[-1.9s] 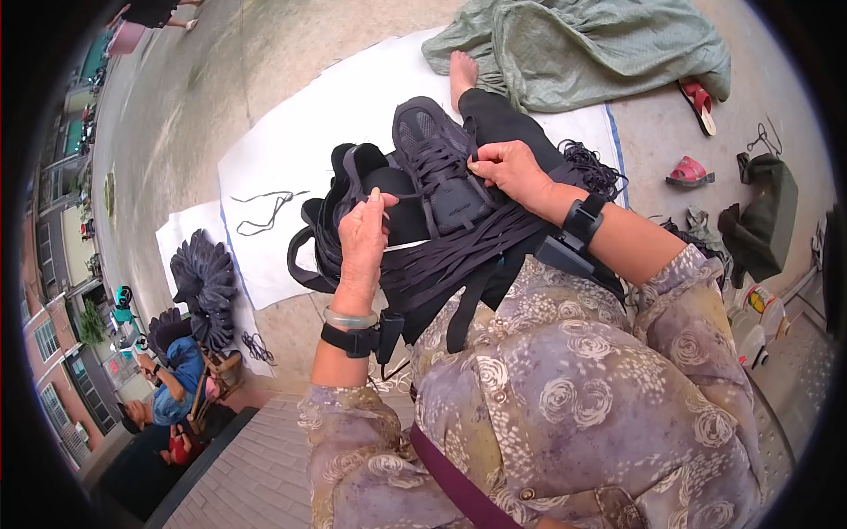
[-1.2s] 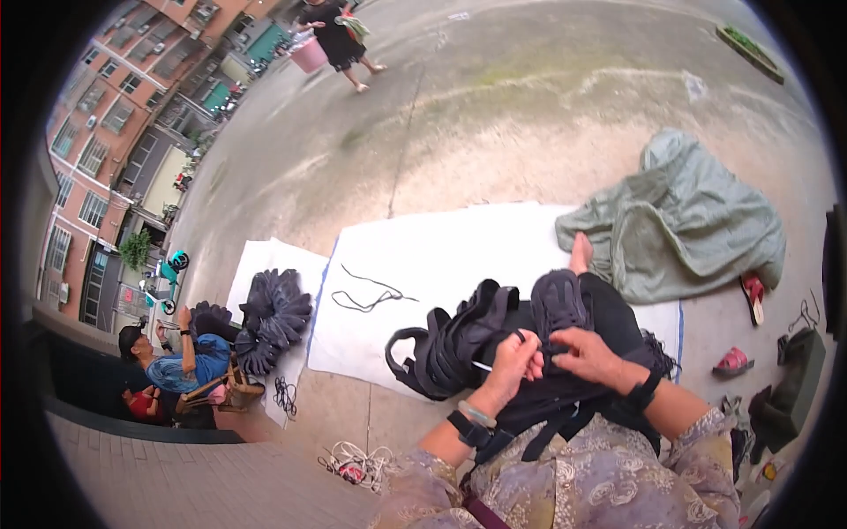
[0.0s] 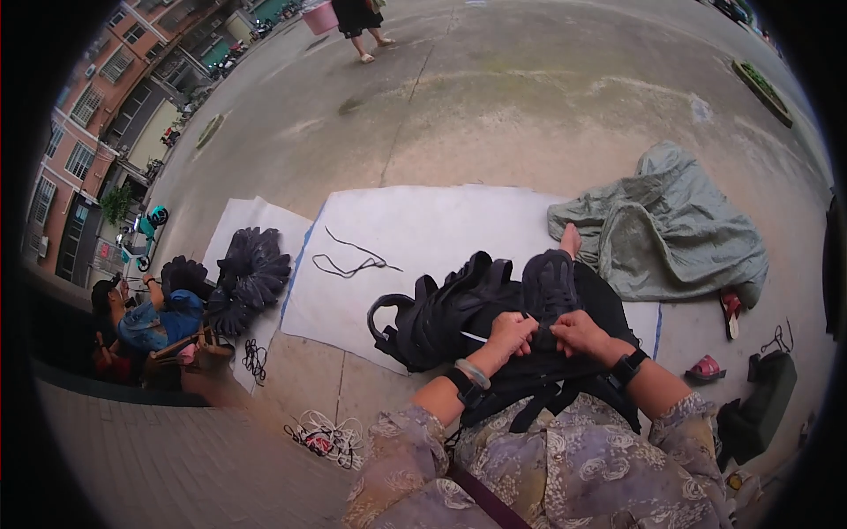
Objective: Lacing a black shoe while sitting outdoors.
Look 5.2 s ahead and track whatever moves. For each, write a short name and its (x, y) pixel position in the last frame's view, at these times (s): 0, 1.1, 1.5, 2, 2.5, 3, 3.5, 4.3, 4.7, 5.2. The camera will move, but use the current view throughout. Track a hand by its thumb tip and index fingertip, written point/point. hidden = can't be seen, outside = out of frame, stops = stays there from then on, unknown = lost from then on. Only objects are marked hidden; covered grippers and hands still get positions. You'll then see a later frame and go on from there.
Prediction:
dark shoelace of the shoe: (549, 304) (551, 292) (554, 294) (554, 298) (553, 300) (553, 302) (555, 301) (550, 283) (550, 285) (559, 307)
left hand: (537, 321)/(532, 333) (531, 300)/(530, 312) (531, 304)/(530, 316) (530, 309)/(527, 320) (530, 309)/(527, 320) (528, 309)/(526, 319) (532, 314)/(520, 301) (539, 322)/(533, 314) (533, 317)/(536, 308) (544, 322)/(537, 311)
right hand: (551, 328)/(553, 338) (540, 329)/(547, 313) (536, 330)/(542, 314) (534, 334)/(539, 323) (543, 336)/(542, 334) (592, 308)/(586, 303) (591, 307)/(589, 300) (545, 322)/(546, 313) (540, 317)/(542, 308) (704, 349)/(703, 342)

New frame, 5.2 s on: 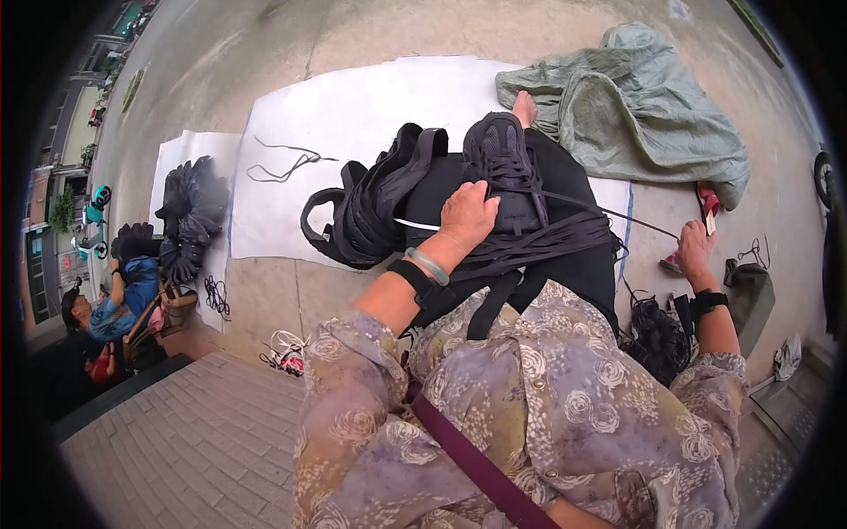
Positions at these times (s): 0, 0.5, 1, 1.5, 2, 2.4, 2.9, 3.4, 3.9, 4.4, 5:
black shoe upper: (503, 169) (504, 173) (503, 173) (504, 172) (501, 156) (494, 152) (494, 151) (493, 148) (500, 168) stops
dark shoelace of the shoe: (513, 181) (505, 175) (506, 177) (511, 183) (512, 173) (507, 165) (507, 164) (502, 160) (496, 179) (501, 180) (504, 176)
left hand: (494, 199)/(485, 187) (453, 172)/(457, 158) (452, 164)/(451, 162) (484, 153)/(477, 186) (515, 192)/(509, 188) (519, 190)/(512, 186) (519, 205)/(515, 193) (522, 204)/(519, 192) (391, 212)/(388, 205) (420, 203)/(418, 194) (488, 198)/(474, 200)
right hand: (684, 244)/(683, 237) (568, 197)/(562, 183) (547, 191)/(550, 191) (614, 214)/(618, 211) (555, 221)/(565, 186) (524, 207)/(532, 192) (529, 201)/(531, 193) (532, 201)/(528, 193) (531, 203)/(529, 186) (538, 200)/(544, 181) (551, 174)/(546, 169)

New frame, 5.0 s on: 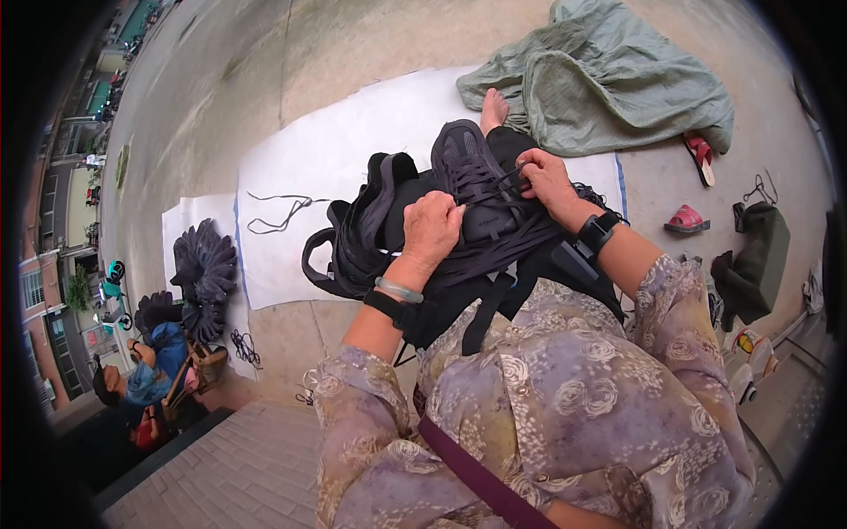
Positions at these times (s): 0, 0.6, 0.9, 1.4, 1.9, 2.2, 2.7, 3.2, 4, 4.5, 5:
left hand: (463, 210)/(450, 215) (434, 247)/(428, 246) (450, 226)/(444, 220) (389, 269)/(386, 272) (373, 252)/(373, 248) (359, 266)/(357, 260) (301, 278)/(299, 274) (275, 288)/(273, 285) (390, 260)/(391, 274) (447, 206)/(448, 210) (433, 200)/(437, 208)
right hand: (523, 169)/(517, 166) (507, 171)/(504, 171) (501, 165)/(503, 181) (500, 172)/(499, 184) (535, 192)/(538, 184) (557, 197)/(558, 192) (561, 175)/(559, 176) (577, 153)/(576, 157) (617, 173)/(621, 182) (523, 208)/(526, 210) (513, 187)/(514, 190)

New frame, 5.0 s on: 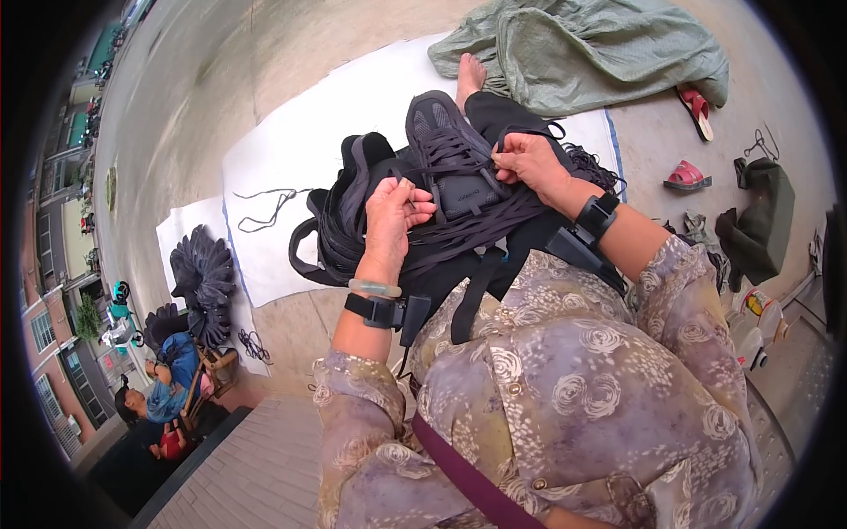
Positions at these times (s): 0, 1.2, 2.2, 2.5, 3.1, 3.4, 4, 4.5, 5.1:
left hand: (407, 180)/(413, 189) (427, 191)/(431, 176) (431, 202)/(444, 181) (422, 206)/(434, 185) (415, 193)/(421, 159) (440, 214)/(441, 213) (449, 210)/(439, 212) (492, 238)/(480, 237) (471, 238)/(455, 205)
right hand: (493, 157)/(495, 159) (483, 167)/(493, 167) (482, 171)/(488, 158) (475, 168)/(483, 169) (500, 166)/(492, 157) (500, 188)/(503, 187) (490, 161)/(493, 158) (494, 161)/(497, 158) (481, 151)/(485, 145)

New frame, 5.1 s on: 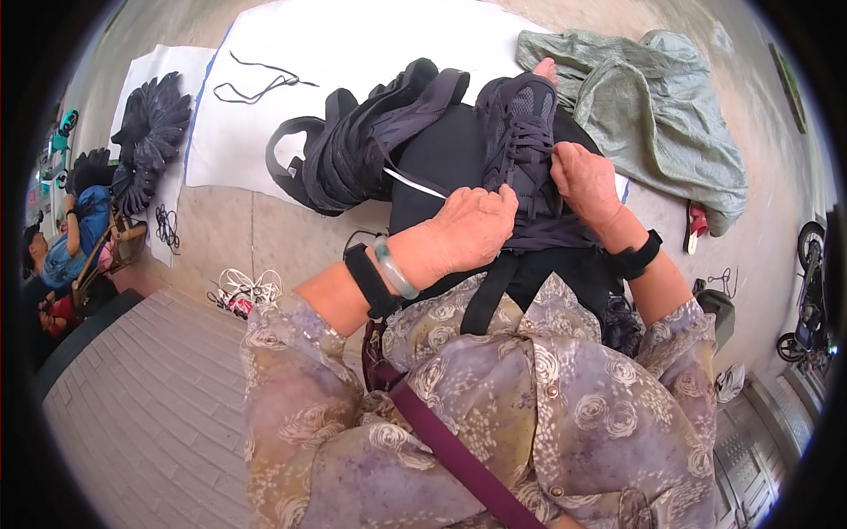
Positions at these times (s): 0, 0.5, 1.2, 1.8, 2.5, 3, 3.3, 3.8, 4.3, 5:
left hand: (501, 232)/(505, 192) (509, 224)/(508, 199) (510, 187)/(488, 170) (501, 182)/(489, 159) (505, 189)/(486, 162) (503, 191)/(483, 168) (497, 191)/(480, 153) (491, 190)/(472, 156) (525, 163)/(534, 148) (525, 159)/(524, 152)
right hand: (553, 160)/(560, 157) (552, 173)/(566, 174) (554, 147)/(558, 143) (576, 147)/(577, 145) (592, 120)/(580, 131) (667, 126)/(649, 129) (642, 149)/(653, 147) (580, 176)/(576, 165) (537, 167)/(542, 169) (546, 167)/(545, 168)

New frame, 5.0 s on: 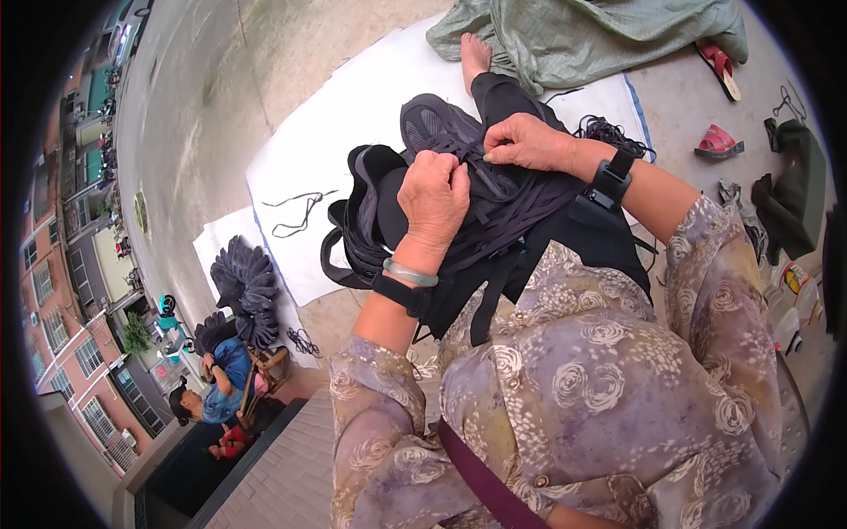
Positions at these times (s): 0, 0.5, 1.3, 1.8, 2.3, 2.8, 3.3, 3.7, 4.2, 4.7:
dark shoelace of the shoe: (463, 153) (465, 153) (462, 154) (464, 152) (464, 149) (450, 167) (460, 157) (462, 160) stops
left hand: (461, 170)/(454, 166) (471, 180)/(469, 169) (469, 179)/(462, 166) (469, 169)/(464, 165) (472, 174)/(461, 159) (341, 306)/(339, 303) (451, 191)/(441, 193) (444, 208)/(432, 216) (385, 290)/(378, 293) (353, 292)/(349, 291)
right hand: (490, 156)/(494, 155) (483, 147)/(490, 150) (472, 153)/(479, 154) (477, 156)/(474, 144) (493, 184)/(476, 146) (490, 164)/(485, 151) (494, 131)/(486, 118) (500, 122)/(496, 112) (497, 160)/(497, 145) (525, 192)/(528, 168)

